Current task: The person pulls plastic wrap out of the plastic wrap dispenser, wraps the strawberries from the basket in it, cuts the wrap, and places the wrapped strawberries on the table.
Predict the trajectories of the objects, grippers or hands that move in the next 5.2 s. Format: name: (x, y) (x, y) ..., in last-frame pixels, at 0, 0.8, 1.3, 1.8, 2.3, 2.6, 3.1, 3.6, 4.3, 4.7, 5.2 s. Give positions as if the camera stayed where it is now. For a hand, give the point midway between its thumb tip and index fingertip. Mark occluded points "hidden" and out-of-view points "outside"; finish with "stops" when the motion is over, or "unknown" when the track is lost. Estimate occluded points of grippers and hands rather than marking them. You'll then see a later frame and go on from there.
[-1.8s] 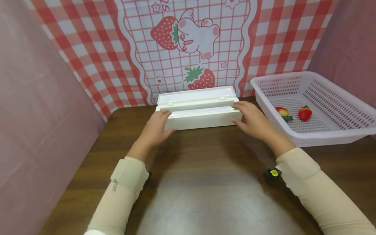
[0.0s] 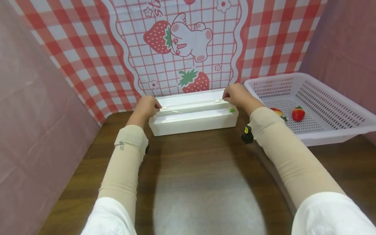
clear plastic wrap sheet: (193, 108) (192, 106) (191, 104) (191, 102) (191, 101) (191, 98) (191, 96) (189, 93) (189, 88) (189, 86) (189, 82)
left hand: (163, 109) (161, 105) (159, 102) (157, 98) (156, 94) (155, 91) (154, 87) (151, 83) (148, 73) (147, 68) (146, 59)
right hand: (227, 99) (230, 93) (230, 90) (229, 85) (229, 81) (230, 79) (231, 74) (230, 68) (233, 58) (234, 53) (235, 44)

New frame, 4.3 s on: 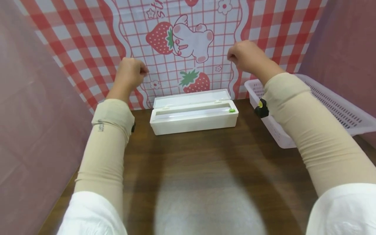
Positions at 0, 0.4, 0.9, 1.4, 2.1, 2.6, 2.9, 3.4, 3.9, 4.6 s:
clear plastic wrap sheet: (190, 89) (191, 86) (191, 83) (190, 80) (189, 75) (190, 73) (189, 72) (188, 77) (191, 98) (201, 150)
left hand: (150, 73) (149, 68) (148, 60) (145, 53) (142, 44) (138, 39) (136, 38) (128, 51) (124, 94) (143, 178)
right hand: (233, 59) (235, 55) (236, 46) (237, 38) (239, 26) (240, 20) (240, 17) (243, 33) (258, 81) (265, 172)

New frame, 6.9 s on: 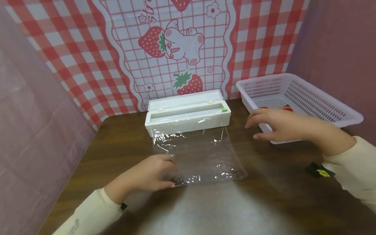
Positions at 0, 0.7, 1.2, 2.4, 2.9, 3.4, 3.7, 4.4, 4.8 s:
red and yellow strawberry: (264, 108) (264, 108) (264, 108) (268, 114) (268, 114) (273, 104) (270, 99) (238, 115) (227, 126)
left hand: (179, 177) (189, 171) stops
right hand: (252, 135) (270, 94) (270, 104) (270, 115) (268, 116) (273, 105) (270, 98) (240, 111) (227, 121)

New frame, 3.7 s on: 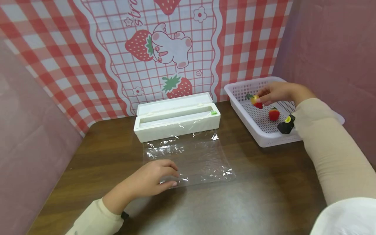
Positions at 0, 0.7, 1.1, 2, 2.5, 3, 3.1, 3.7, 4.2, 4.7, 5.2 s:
red and yellow strawberry: (257, 102) (227, 119) (216, 130) (201, 153) (193, 162) (191, 164) stops
left hand: (181, 180) (179, 181) (179, 179) (178, 177) (179, 178) (179, 178) (179, 178) (162, 187) (152, 190) (151, 181) (153, 169)
right hand: (258, 101) (229, 114) (216, 125) (198, 153) (190, 164) (188, 166) (187, 166) (210, 168) (233, 177) (231, 162) (228, 153)

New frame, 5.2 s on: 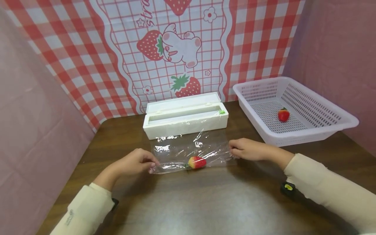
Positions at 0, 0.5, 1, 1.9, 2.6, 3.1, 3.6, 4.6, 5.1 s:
clear plastic wrap sheet: (192, 149) (190, 148) (188, 149) (187, 149) (184, 148) (185, 143) (185, 143) (185, 139) (187, 135)
red and yellow strawberry: (197, 163) (197, 163) (197, 163) (197, 163) (195, 162) (196, 160) (196, 158) (195, 150) (194, 141)
left hand: (161, 166) (163, 165) (157, 167) (154, 169) (185, 163) (194, 163) (194, 154) (194, 149) (190, 139)
right hand: (235, 152) (233, 156) (233, 157) (236, 150) (207, 164) (204, 161) (203, 153) (203, 147) (202, 137)

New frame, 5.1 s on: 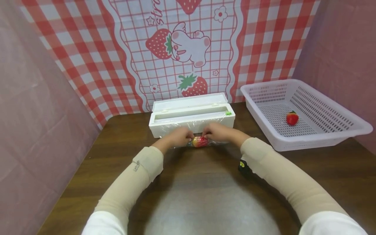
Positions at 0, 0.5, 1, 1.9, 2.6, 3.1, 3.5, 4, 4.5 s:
clear plastic wrap sheet: (196, 136) (196, 137) (198, 137) (206, 138) stops
left hand: (196, 139) (197, 139) (198, 136) (212, 122) (223, 112) (231, 111) (233, 114) (229, 114) (221, 115)
right hand: (207, 138) (208, 135) (221, 119) (230, 115) stops

